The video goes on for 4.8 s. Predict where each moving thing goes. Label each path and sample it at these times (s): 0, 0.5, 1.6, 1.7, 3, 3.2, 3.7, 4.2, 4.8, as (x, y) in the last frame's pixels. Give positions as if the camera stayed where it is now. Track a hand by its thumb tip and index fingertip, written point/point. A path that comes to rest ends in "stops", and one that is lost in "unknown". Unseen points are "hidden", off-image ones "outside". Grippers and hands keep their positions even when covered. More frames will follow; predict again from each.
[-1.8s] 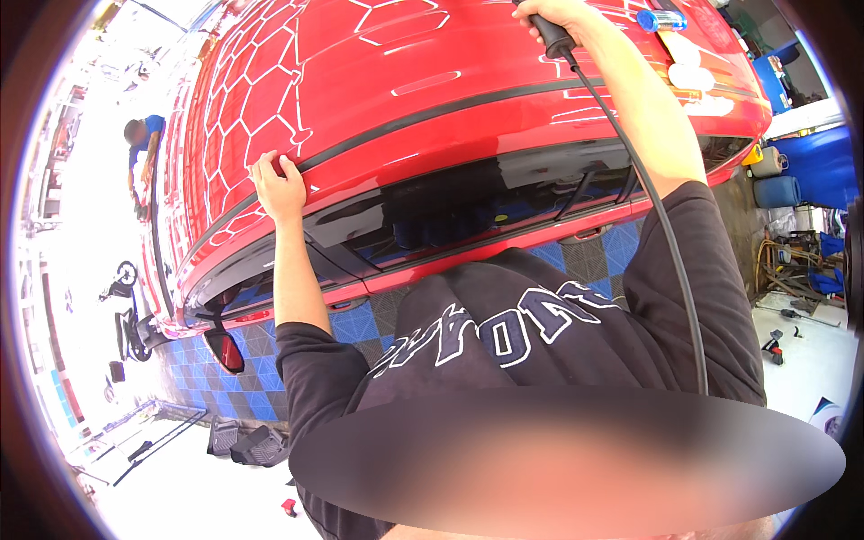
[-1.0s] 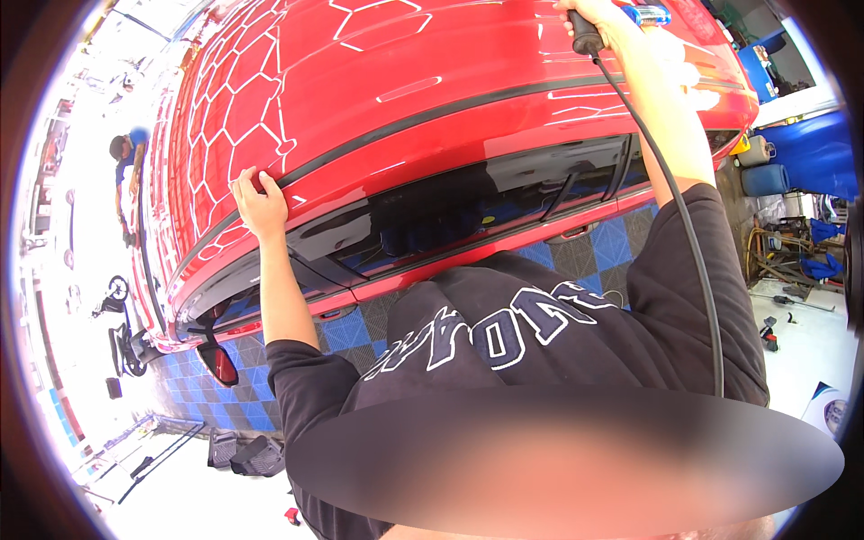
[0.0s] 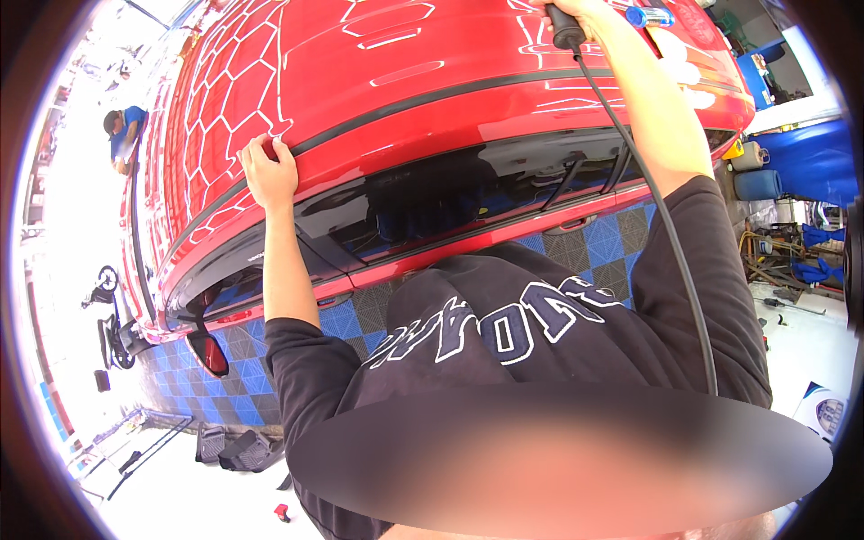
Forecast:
dark gray corded rotary polisher: (562, 19) (403, 12) outside outside outside outside outside outside outside
left hand: (276, 139)/(265, 134) (278, 139)/(267, 135) (266, 154)/(258, 148) (265, 156)/(256, 150) (261, 150)/(254, 143) (261, 150)/(254, 144) (262, 149)/(254, 142) stops
right hand: outside/(535, 3) (382, 20)/(391, 24) outside outside outside outside outside outside outside

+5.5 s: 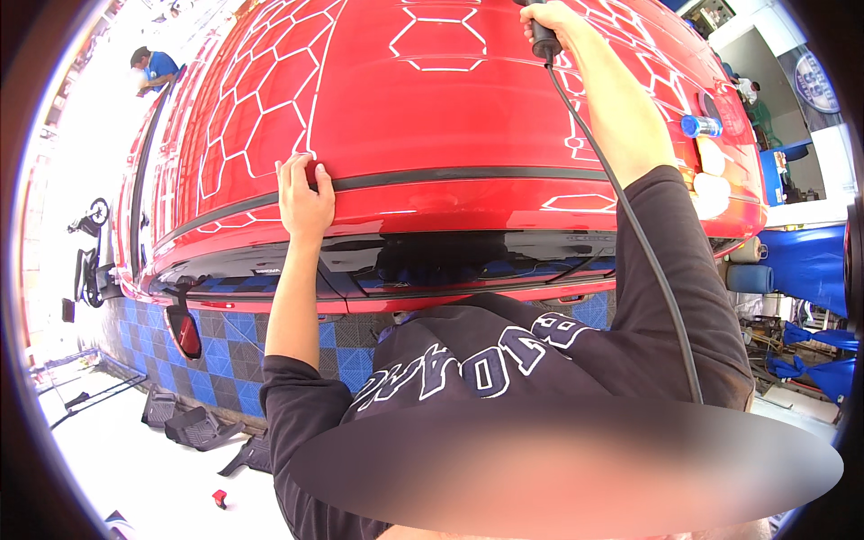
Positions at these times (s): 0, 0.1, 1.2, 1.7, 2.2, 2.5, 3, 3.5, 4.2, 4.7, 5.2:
dark gray corded rotary polisher: (539, 27) (523, 25) outside (389, 30) (464, 144) (453, 153) (398, 157) (351, 156) (323, 168) (310, 171) (366, 185)
left hand: (319, 167)/(310, 155) (317, 170)/(308, 159) (325, 157)/(317, 145) (361, 491)/(408, 492) (464, 480)/(494, 465) (488, 451)/(513, 435) outside unknown
right hand: (520, 16)/(523, 19) (505, 17)/(508, 20) (370, 32)/(379, 35) (389, 81)/(401, 82) (429, 126)/(438, 126) (414, 138)/(424, 138) (410, 190)/(418, 186) (384, 217)/(395, 201) (362, 237)/(367, 215) (346, 262)/(350, 236) (390, 288)/(391, 260)

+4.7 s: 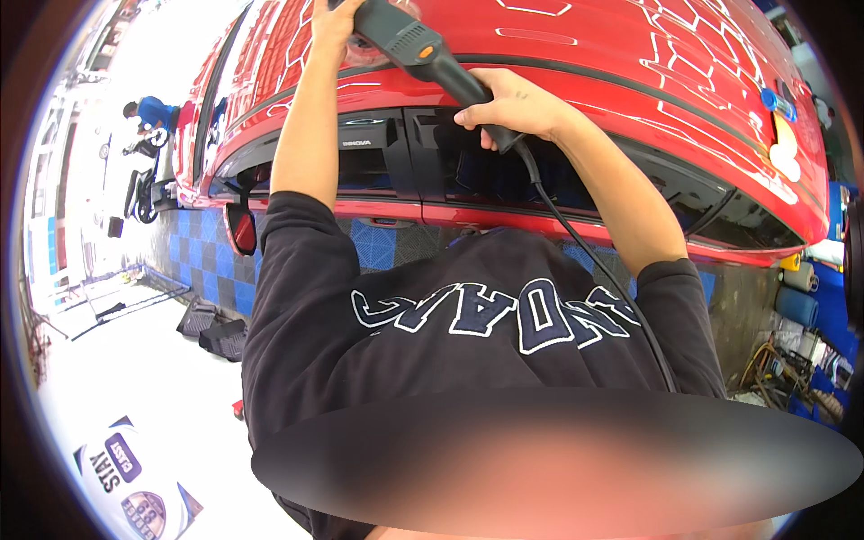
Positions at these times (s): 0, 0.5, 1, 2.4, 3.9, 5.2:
dark gray corded rotary polisher: (421, 50) (482, 62) (562, 57) (517, 48) (492, 59) (676, 98)
left hand: outside outside (571, 5)/outside outside outside (679, 33)/(683, 14)
right hand: (458, 119)/(460, 104) (500, 150)/(500, 131) (546, 150)/(555, 132) (547, 141)/(535, 109) (533, 166)/(525, 141) (666, 177)/(661, 161)

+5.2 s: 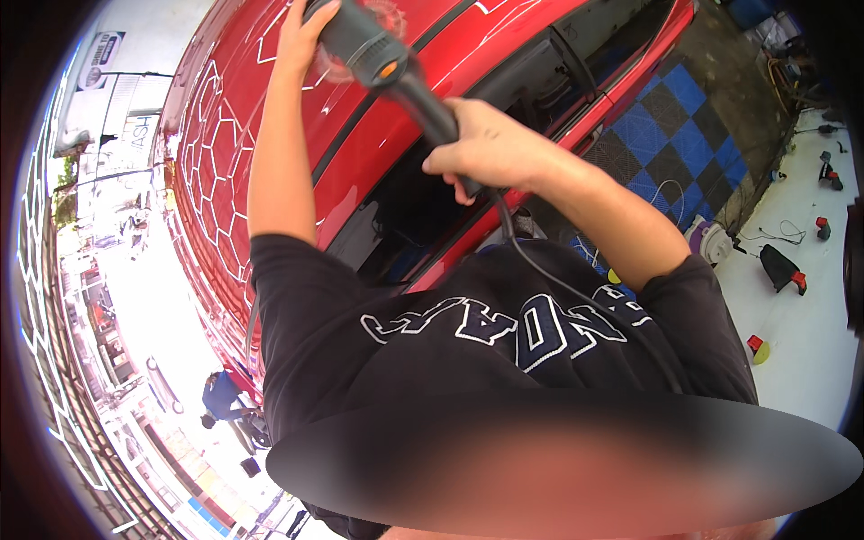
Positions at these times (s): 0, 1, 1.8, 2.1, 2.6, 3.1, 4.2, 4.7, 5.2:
dark gray corded rotary polisher: (382, 63) (447, 10) (488, 9) (438, 25) outside (381, 12) (222, 248) (245, 151) (371, 22)
left hand: (329, 7)/outside outside outside outside outside outside (205, 240)/(199, 240) (286, 224)/(243, 232) (285, 228)/(246, 235)
right hand: (428, 165)/(428, 137) (476, 106)/(492, 107) (495, 71)/(509, 77) (477, 114)/(492, 112) (494, 59)/(507, 60) (396, 75)/(406, 65) (265, 277)/(269, 271) (275, 179)/(281, 174) (363, 46)/(370, 45)

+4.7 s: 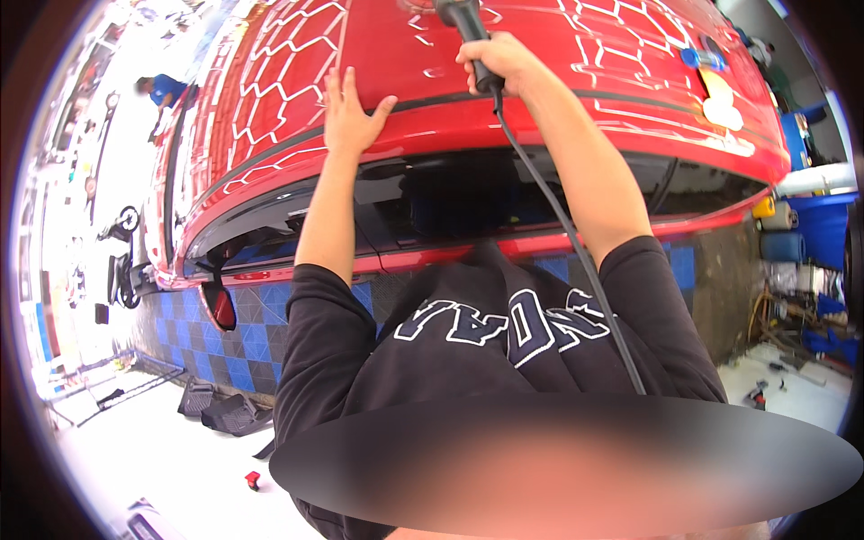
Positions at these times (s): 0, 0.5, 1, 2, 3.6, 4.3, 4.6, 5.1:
dark gray corded rotary polisher: (464, 16) (605, 51) (654, 38) (515, 6) (533, 33) (526, 36) (569, 35) (562, 39)
right hand: (457, 54)/(461, 57) (587, 55)/(587, 59) (638, 46)/(637, 51) (504, 24)/(505, 27) (501, 7)/(505, 15) (500, 14)/(504, 22) (544, 4)/(545, 11) (539, 16)/(543, 26)

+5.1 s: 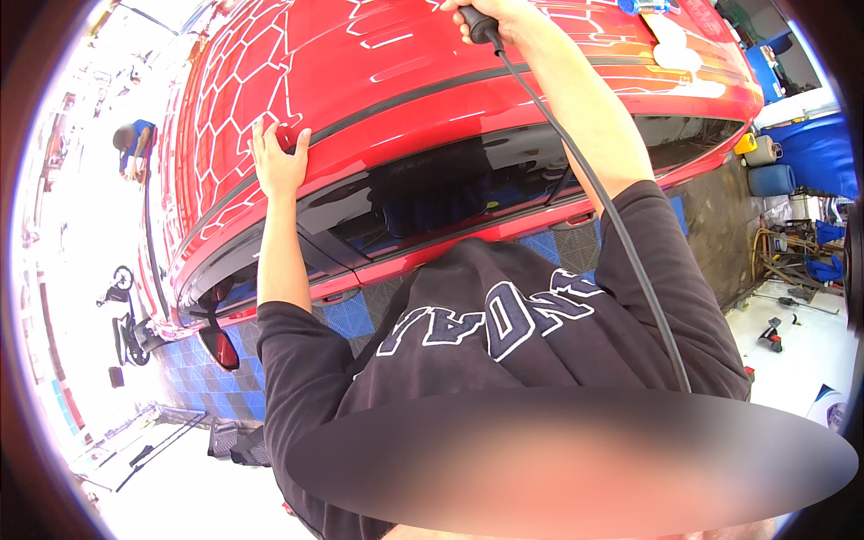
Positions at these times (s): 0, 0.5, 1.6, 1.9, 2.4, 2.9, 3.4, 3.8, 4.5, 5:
dark gray corded rotary polisher: (477, 19) (529, 4) outside outside (341, 3) outside outside outside outside outside
right hand: (446, 1)/(453, 11) outside outside outside (313, 2)/(320, 4) outside outside outside outside outside

